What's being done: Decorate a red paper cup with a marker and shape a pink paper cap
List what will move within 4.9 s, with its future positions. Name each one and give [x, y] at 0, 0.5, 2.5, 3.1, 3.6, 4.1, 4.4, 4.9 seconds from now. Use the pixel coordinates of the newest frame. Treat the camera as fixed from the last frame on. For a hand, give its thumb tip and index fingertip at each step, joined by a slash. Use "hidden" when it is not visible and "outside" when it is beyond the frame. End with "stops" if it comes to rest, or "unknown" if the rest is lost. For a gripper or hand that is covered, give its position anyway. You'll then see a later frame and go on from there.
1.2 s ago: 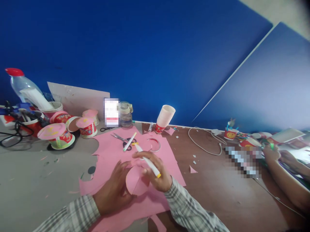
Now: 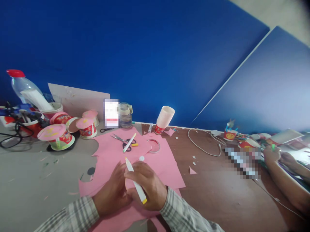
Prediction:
white marker with yellow end: [136, 182] [161, 168] [149, 172] [147, 172] [151, 173] [149, 173] [148, 173] [145, 174]
paper cup with pink paper cap: [130, 184] [127, 169] hidden [125, 165] stops
left hand: [133, 191]/[139, 168] [129, 179]/[129, 160] unknown
right hand: [129, 190]/[123, 176] [159, 167]/[146, 164] [141, 168]/[136, 165] [139, 168]/[135, 166] [141, 167]/[138, 173] [142, 169]/[137, 169] [140, 168]/[136, 169] [136, 170]/[133, 169]

